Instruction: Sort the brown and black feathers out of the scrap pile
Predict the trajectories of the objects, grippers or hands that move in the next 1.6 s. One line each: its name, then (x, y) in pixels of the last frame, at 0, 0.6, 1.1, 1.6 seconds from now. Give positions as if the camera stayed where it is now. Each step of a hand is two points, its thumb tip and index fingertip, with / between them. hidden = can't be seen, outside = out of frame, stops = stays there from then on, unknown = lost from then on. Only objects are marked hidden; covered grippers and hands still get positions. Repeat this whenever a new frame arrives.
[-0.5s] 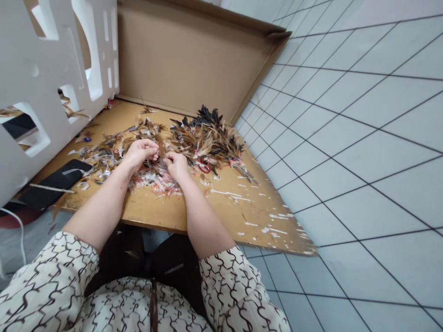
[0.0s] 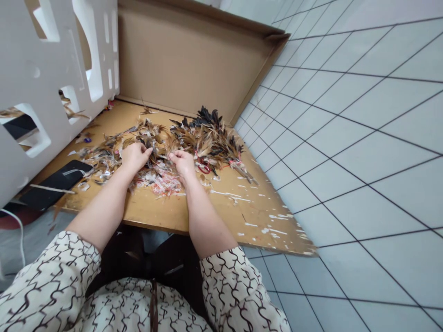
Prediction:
brown feather: (153, 148) (159, 147) (166, 148) (167, 143)
left hand: (151, 149)/(148, 155) (156, 150)/(152, 151) (159, 158)/(156, 157) (156, 162)/(156, 161)
right hand: (167, 153)/(169, 158) (169, 151)/(170, 156) (170, 150)/(166, 152) (172, 149)/(167, 149)

